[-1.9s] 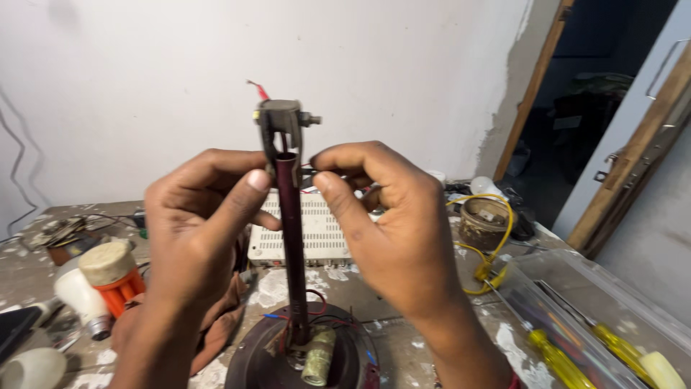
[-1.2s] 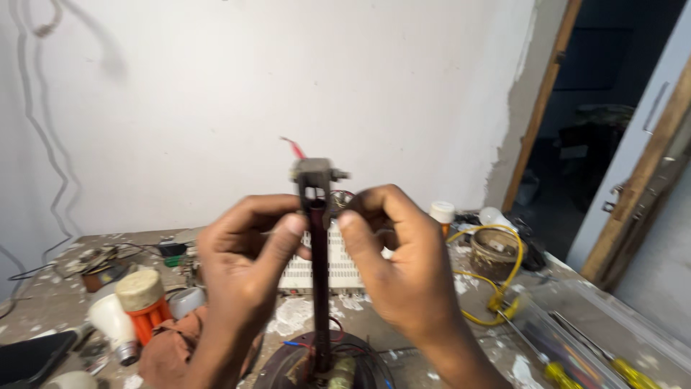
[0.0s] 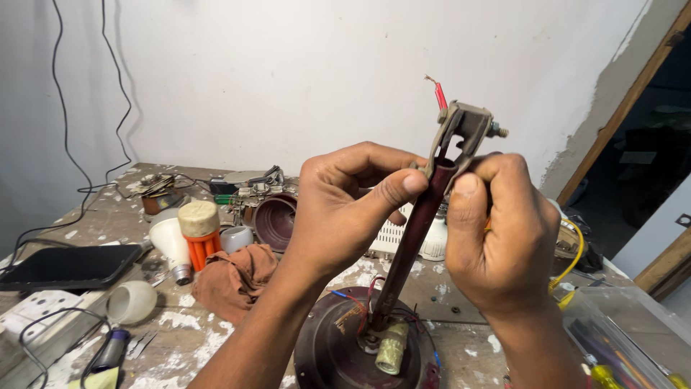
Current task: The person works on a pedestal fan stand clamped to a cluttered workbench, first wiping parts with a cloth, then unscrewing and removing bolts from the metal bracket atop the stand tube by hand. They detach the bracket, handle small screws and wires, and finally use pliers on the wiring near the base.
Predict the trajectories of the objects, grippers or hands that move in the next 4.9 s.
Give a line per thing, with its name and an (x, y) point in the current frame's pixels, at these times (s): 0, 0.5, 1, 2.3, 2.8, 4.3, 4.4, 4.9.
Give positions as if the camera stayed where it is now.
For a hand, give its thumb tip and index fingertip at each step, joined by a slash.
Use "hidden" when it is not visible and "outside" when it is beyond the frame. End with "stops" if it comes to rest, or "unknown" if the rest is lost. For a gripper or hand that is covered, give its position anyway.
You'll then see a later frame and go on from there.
metal shackle bracket: (464, 123) (452, 122) (451, 125) (442, 126) (448, 130) (435, 139) stops
maroon fan motor with tube: (393, 286) (387, 285) (387, 291) (384, 293) (391, 289) (412, 285) (407, 285) (390, 283)
long metal bolt: (421, 171) (418, 168) (407, 169) (406, 172) (404, 166) (416, 181) (415, 181) (416, 174)
small hex nut: (493, 129) (482, 127) (479, 129) (472, 121) (476, 122) hidden hidden hidden
left hand: (418, 176)/(420, 168) (410, 169)/(413, 166) (406, 175)/(409, 155) (403, 158)/(387, 170) (394, 170)/(388, 148) (430, 190)/(394, 173) (435, 189)/(395, 170) (409, 183)/(406, 167)
right hand: (463, 169)/(471, 184) (450, 179)/(465, 183) (455, 176)/(443, 199) (420, 188)/(415, 158) (423, 184)/(412, 162) (434, 189)/(400, 163) stops

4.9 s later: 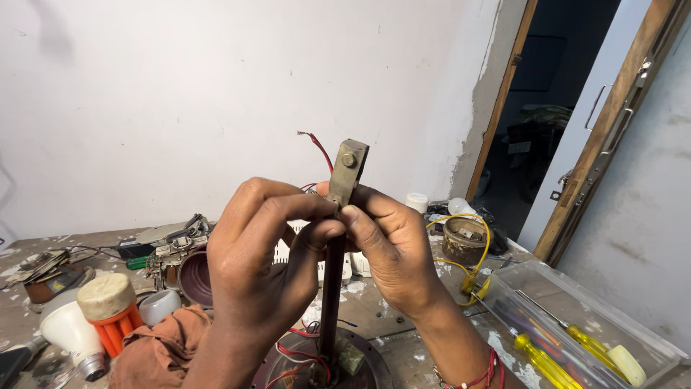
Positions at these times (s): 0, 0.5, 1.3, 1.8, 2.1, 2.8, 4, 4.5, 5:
metal shackle bracket: (348, 168) (346, 165) (345, 165) (344, 164) (326, 174) (327, 178) (327, 178) (316, 171) (316, 169)
long metal bolt: (334, 206) (326, 212) (329, 203) (301, 208) (300, 203) (320, 198) (356, 216) (397, 257) (390, 295)
left hand: (330, 215)/(323, 203) (331, 225)/(321, 195) (347, 214)/(317, 210) (286, 196)/(273, 204) (277, 191)/(296, 205) (291, 185)/(308, 229) (318, 216)/(315, 217) (331, 211)/(314, 195) (327, 215)/(312, 196)
right hand: (351, 211)/(324, 193) (351, 209)/(323, 191) (345, 208)/(321, 188) (345, 207)/(322, 190) (329, 221)/(312, 201) (390, 205)/(405, 172) (377, 231)/(367, 216) (406, 257)/(404, 254) (400, 295)/(398, 292)

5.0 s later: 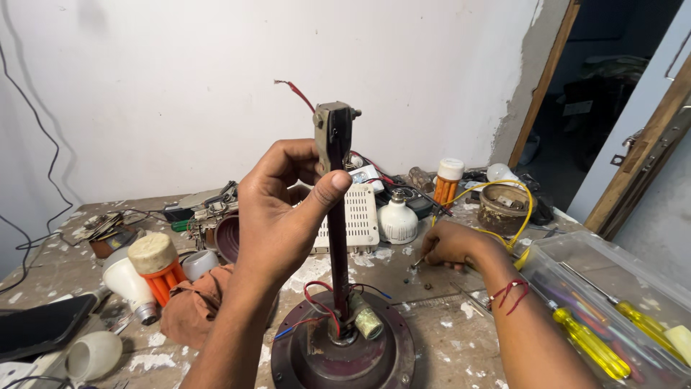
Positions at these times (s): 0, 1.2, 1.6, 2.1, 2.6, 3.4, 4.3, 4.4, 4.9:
metal shackle bracket: (334, 129) (345, 121) (359, 121) (359, 125) (360, 122) (354, 123) (358, 107) (359, 107) (351, 125)
small hex nut: (353, 112) (367, 118) (381, 121) (376, 125) (377, 121) (375, 118) (378, 106) (380, 107) (375, 123)
left hand: (345, 177)/(331, 158) (340, 168)/(346, 147) (350, 171)/(353, 150) (343, 169)/(356, 161) (346, 166)/(357, 160) (344, 167)/(350, 161) (346, 156)/(351, 143) (346, 156)/(351, 144) (341, 160)/(342, 133)
right hand: (429, 262)/(427, 259) (362, 168)/(356, 151) (365, 172)/(362, 154) (361, 175)/(368, 158) (365, 173)/(374, 158) (358, 175)/(361, 166) (364, 169)/(354, 158) (365, 168)/(355, 159) (398, 145)/(391, 122)

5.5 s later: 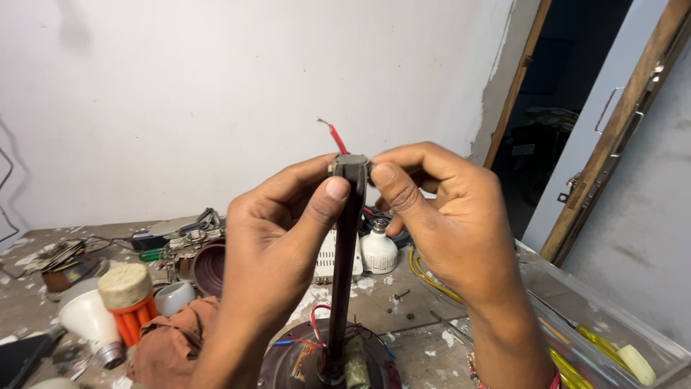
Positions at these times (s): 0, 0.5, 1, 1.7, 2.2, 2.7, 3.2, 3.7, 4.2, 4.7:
metal shackle bracket: (351, 170) (349, 187) (337, 193) (364, 185) (365, 184) (363, 183) (365, 180) stops
maroon fan motor with tube: (339, 308) (357, 306) (354, 305) (353, 304) (351, 303) (351, 300) (349, 304) (353, 306) stops
small hex nut: (370, 171) (379, 183) (383, 187) (394, 184) stops
left hand: (338, 186)/(347, 162) (328, 209)/(338, 177) (320, 209)/(328, 182) (347, 204)/(351, 177) (350, 202)/(355, 178) (345, 203)/(351, 179) (345, 202)/(352, 172) (348, 194)/(343, 160) (343, 188)/(342, 166) (344, 188)/(344, 165)
right hand: (377, 171)/(370, 166) (387, 187)/(381, 188) (384, 197)/(386, 176) (403, 191)/(400, 178) (413, 186)/(402, 173) (398, 196)/(397, 179) (393, 188)/(388, 179) (402, 181)/(388, 170) (401, 198)/(398, 164) (399, 196)/(396, 171)

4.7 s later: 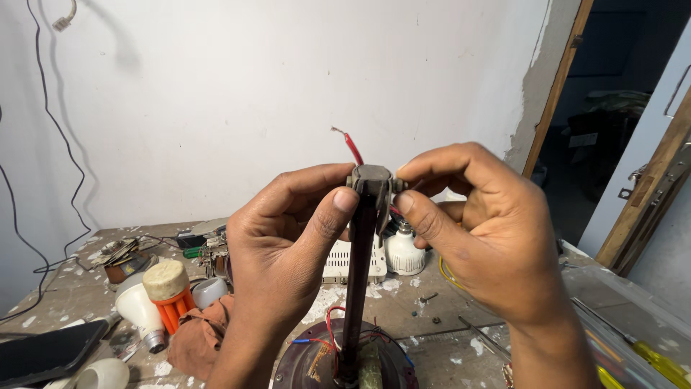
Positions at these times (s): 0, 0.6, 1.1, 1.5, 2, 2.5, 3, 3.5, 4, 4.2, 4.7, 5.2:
small hex nut: (397, 185) (402, 182) (396, 179) (402, 181) (401, 183) (403, 182) (403, 182) (400, 181) (401, 180) (405, 184) (392, 193) (379, 186)
left hand: (346, 193)/(348, 169) (345, 189)/(349, 170) (342, 186)/(346, 168) (343, 188)/(348, 168) (340, 188)/(345, 170) (342, 187)/(347, 168) (340, 187)/(345, 169) (340, 186)/(343, 168) (343, 187)/(348, 166) (359, 191)/(352, 156) (376, 215)/(365, 153) (370, 206)/(364, 155)
right hand: (403, 201)/(402, 175) (404, 197)/(408, 169) (405, 186)/(400, 174) (412, 179)/(401, 172) (410, 183)/(400, 181) (418, 175)/(399, 186) (418, 195)/(405, 165) (403, 194)/(400, 169) (412, 192)/(406, 179) (409, 200)/(409, 177) (395, 210)/(400, 182) (374, 201)/(388, 180)

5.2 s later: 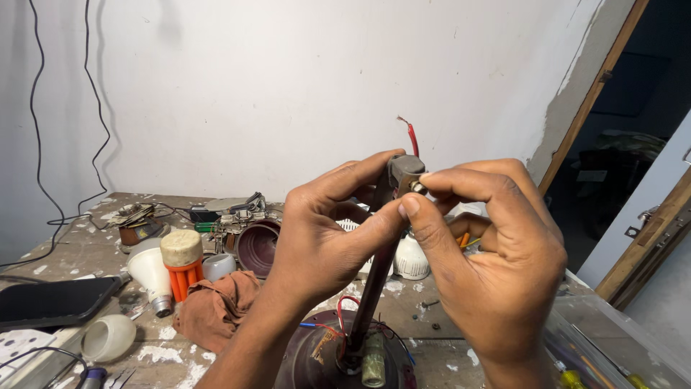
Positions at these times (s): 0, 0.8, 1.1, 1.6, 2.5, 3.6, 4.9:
metal shackle bracket: (403, 177) (398, 177) (401, 177) (398, 176) (400, 177) (353, 173) (368, 169)
small hex nut: (419, 187) (418, 188) (419, 189) (417, 191) (425, 190) (419, 230) (419, 309)
left hand: (405, 204)/(403, 156) (402, 208)/(395, 155) (402, 207)/(395, 154) (404, 206)/(396, 155) (405, 207)/(396, 152) (361, 188)/(348, 153) (378, 187)/(363, 149)
right hand: (412, 200)/(428, 182) (412, 199)/(425, 182) (415, 204)/(432, 169) (420, 201)/(421, 180) (424, 205)/(436, 182) (409, 240)/(430, 226) (428, 314)/(422, 299)

